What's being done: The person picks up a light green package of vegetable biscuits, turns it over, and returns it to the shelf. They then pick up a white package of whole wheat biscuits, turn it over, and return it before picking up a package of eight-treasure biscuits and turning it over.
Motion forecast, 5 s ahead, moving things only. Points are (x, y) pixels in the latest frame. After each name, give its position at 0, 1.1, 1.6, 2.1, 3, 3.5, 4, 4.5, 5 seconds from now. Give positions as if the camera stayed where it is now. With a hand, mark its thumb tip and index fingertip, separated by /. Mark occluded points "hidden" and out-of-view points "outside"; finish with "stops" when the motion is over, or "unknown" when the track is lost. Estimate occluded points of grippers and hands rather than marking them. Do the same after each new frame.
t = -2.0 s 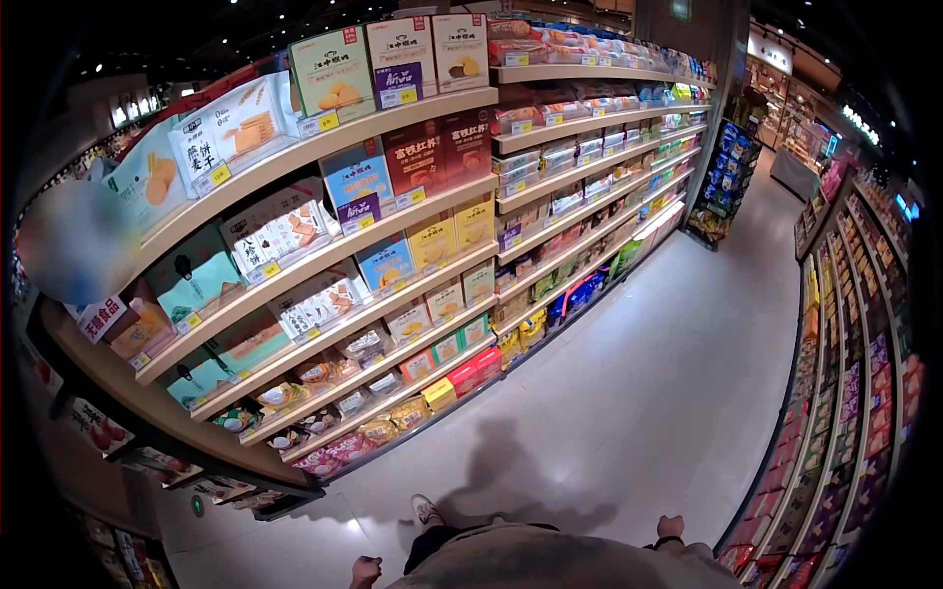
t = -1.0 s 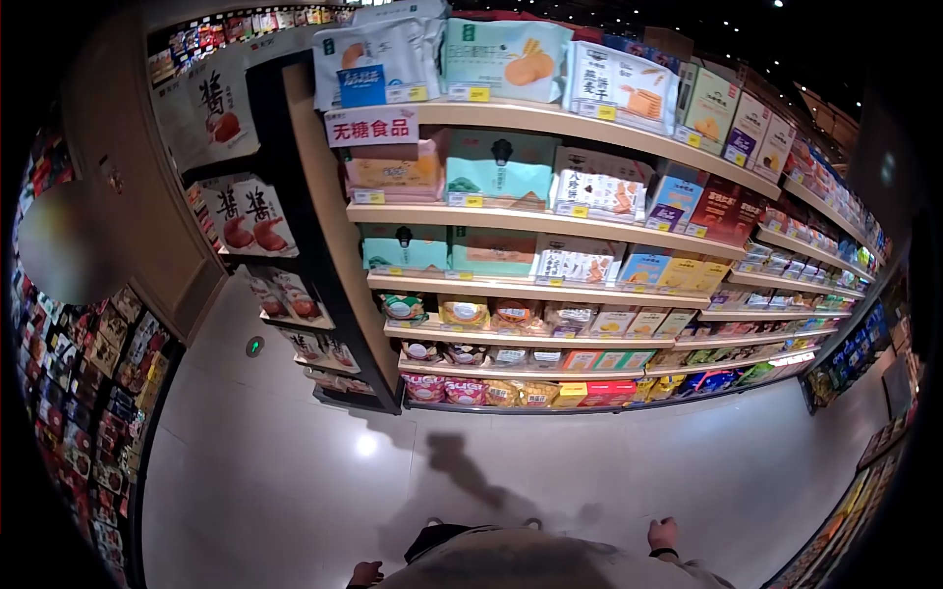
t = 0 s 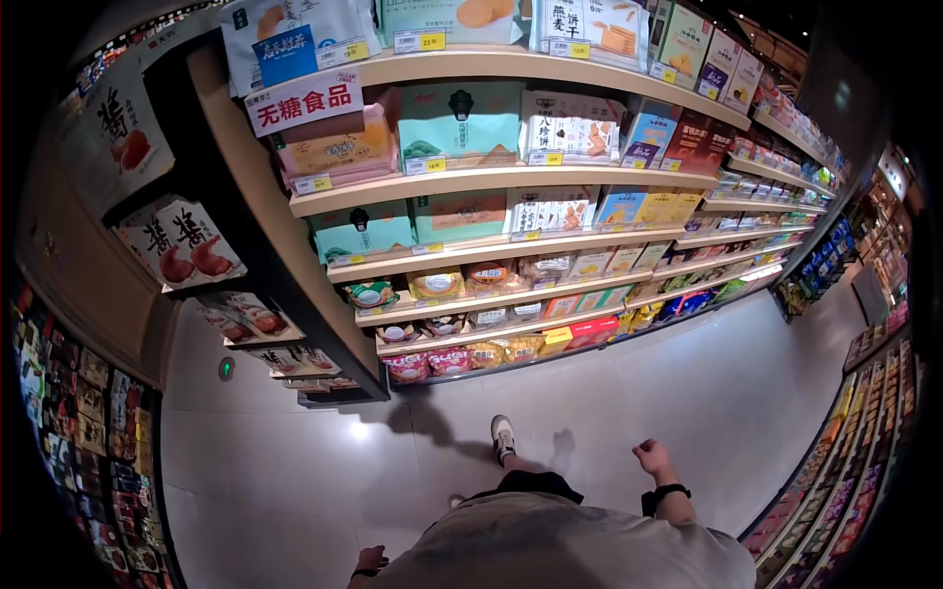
light green vegetable biscuit package: (460, 125) (460, 125) (460, 125) (440, 130) (454, 146) (484, 202) (472, 194) (475, 240) (481, 190)
left hand: (385, 545)/(384, 547) (387, 441)/(382, 448) (367, 433)/(364, 441) (337, 418)/(337, 425) (372, 236)/(376, 237) (415, 159)/(466, 176) (429, 179)/(431, 149) (459, 235)/(460, 185) (387, 182)/(410, 168)
right hand: (634, 445)/(641, 444) (523, 125)/(534, 96) (446, 116)/(461, 86) (449, 118)/(454, 83) (490, 128)/(479, 110) (514, 158)/(506, 147) (534, 161)/(554, 116) (511, 227)/(497, 187) (539, 182)/(538, 154)

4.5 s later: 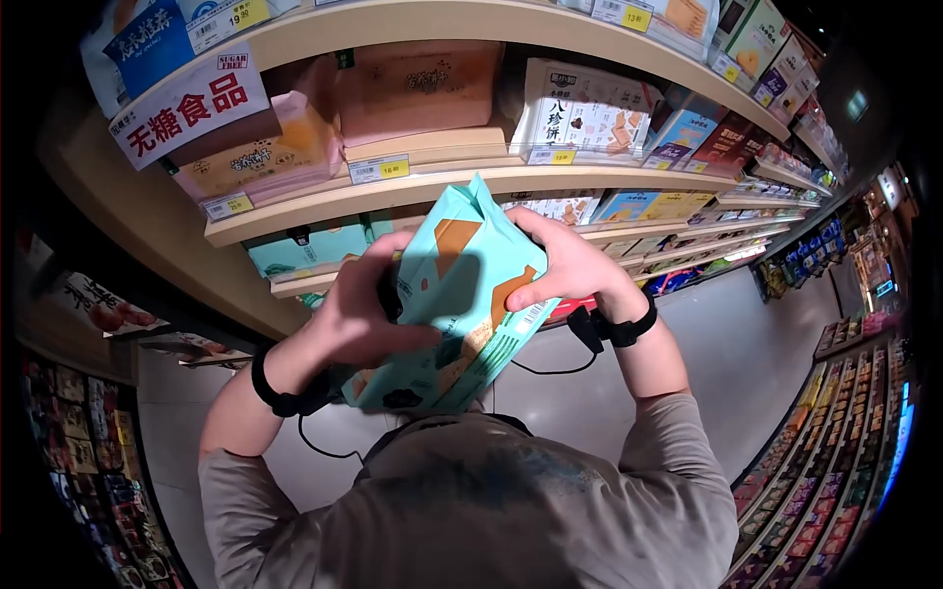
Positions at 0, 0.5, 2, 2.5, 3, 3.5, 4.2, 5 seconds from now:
light green vegetable biscuit package: (454, 302) (464, 237) (460, 258) (451, 259) (453, 259) (449, 259) (464, 255) (441, 254)
left hand: (433, 333)/(433, 237) (303, 282)/(350, 205) (393, 310)/(382, 240) (380, 310)/(373, 248) (383, 306)/(373, 242) (381, 304)/(369, 241) (342, 318)/(383, 246) (405, 317)/(407, 274)
right hand: (511, 307)/(488, 222) (565, 251)/(560, 180) (593, 269)/(565, 222) (566, 265)/(548, 220) (563, 259)/(548, 219) (563, 254)/(545, 215) (566, 230)/(532, 225) (516, 315)/(593, 201)

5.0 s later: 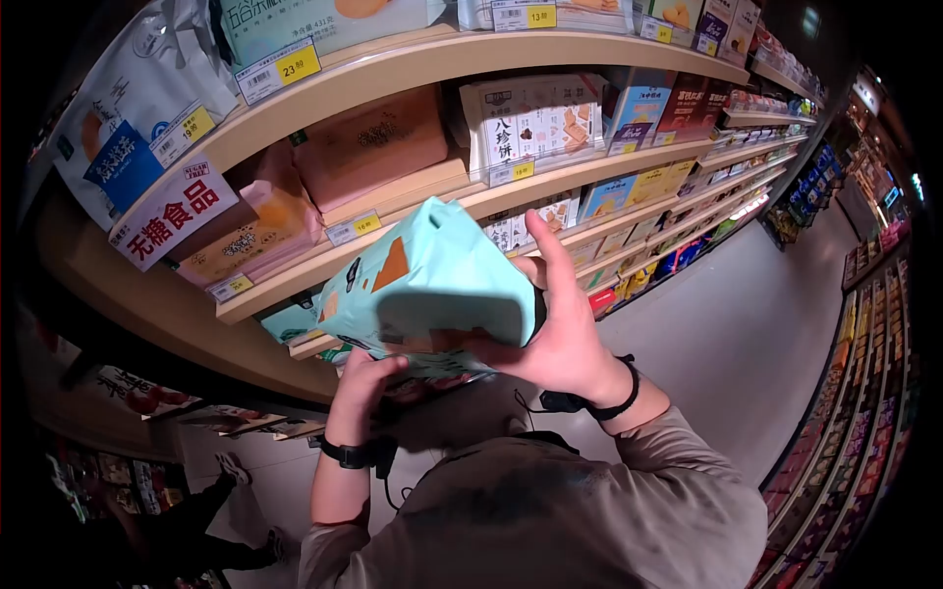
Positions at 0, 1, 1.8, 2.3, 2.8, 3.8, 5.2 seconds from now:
light green vegetable biscuit package: (430, 292) (402, 349) (462, 319) (477, 322) (469, 302) (475, 314) (442, 313)
left hand: (402, 357)/(399, 317) (337, 328)/(352, 287) (411, 355)/(392, 352) (427, 358)/(397, 367) (421, 349)/(355, 316) (387, 325)/(360, 314) (336, 290)/(365, 281)
right hand: (481, 339)/(530, 215) (485, 361)/(491, 344) (519, 302)/(532, 263) (522, 305)/(528, 271) (521, 306)/(527, 276) (538, 304)/(588, 272) (535, 228)/(521, 228)

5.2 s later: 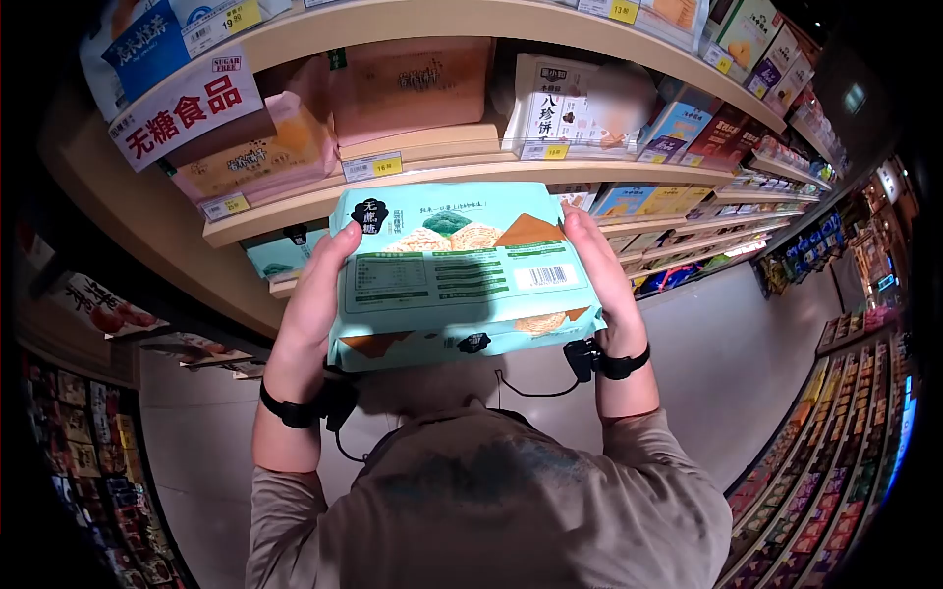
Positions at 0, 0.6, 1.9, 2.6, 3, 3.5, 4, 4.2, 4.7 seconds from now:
left hand: (356, 222)/(385, 221) (351, 223)/(390, 224) (335, 238)/(363, 217) (327, 239)/(352, 211) (331, 254)/(346, 215) (332, 258)/(349, 215) (334, 251)/(353, 214) (336, 249)/(355, 213) unknown
right hand: (572, 209)/(550, 206) (563, 214)/(543, 212) (582, 232)/(566, 207) (573, 236)/(559, 210) (572, 239)/(560, 214) (584, 246)/(565, 217) (584, 245)/(570, 216) (584, 246)/(571, 216) (594, 246)/(576, 213)

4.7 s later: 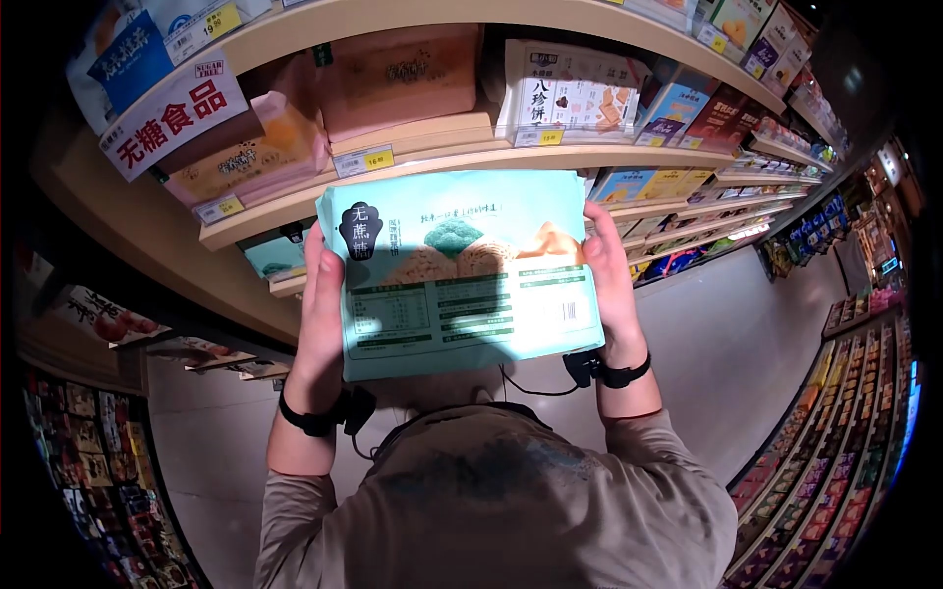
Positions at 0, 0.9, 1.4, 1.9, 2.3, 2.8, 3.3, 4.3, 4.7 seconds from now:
light green vegetable biscuit package: (463, 272) (460, 274) (457, 272) (441, 264) (434, 272) (433, 264) (442, 245) (445, 261) (450, 263)
right hand: (590, 232)/(572, 198) (592, 229)/(564, 198) (588, 225)/(567, 191) (561, 324)/(581, 196) (539, 278)/(555, 190) (528, 263)/(550, 188) (545, 255)/(582, 222) (564, 251)/(586, 244) (579, 257)/(596, 238)

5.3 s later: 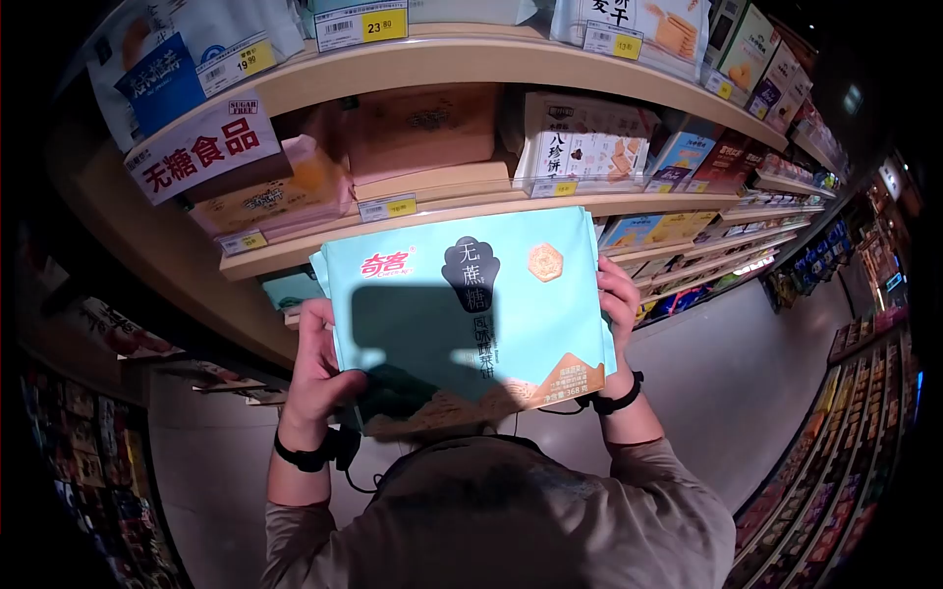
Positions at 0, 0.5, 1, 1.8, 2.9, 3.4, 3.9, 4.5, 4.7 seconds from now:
light green vegetable biscuit package: (466, 317) (481, 323) (485, 331) (489, 329) (498, 318) (472, 323) (454, 328) (426, 318) (417, 327)
left hand: (364, 369)/(336, 313) (396, 390)/(365, 331) (397, 397)/(368, 337) (410, 401)/(378, 337) (457, 342)/(399, 246) (381, 338)/(368, 254) (353, 349)/(349, 256) (297, 294)/(355, 287) (304, 328)/(346, 308)
right hand: (560, 300)/(596, 289) (556, 309)/(573, 294) (557, 317)/(573, 305) (563, 316)/(574, 303) (540, 314)/(528, 288) (513, 331)/(492, 304) (514, 340)/(496, 315) (476, 383)/(583, 314) (442, 386)/(556, 330)

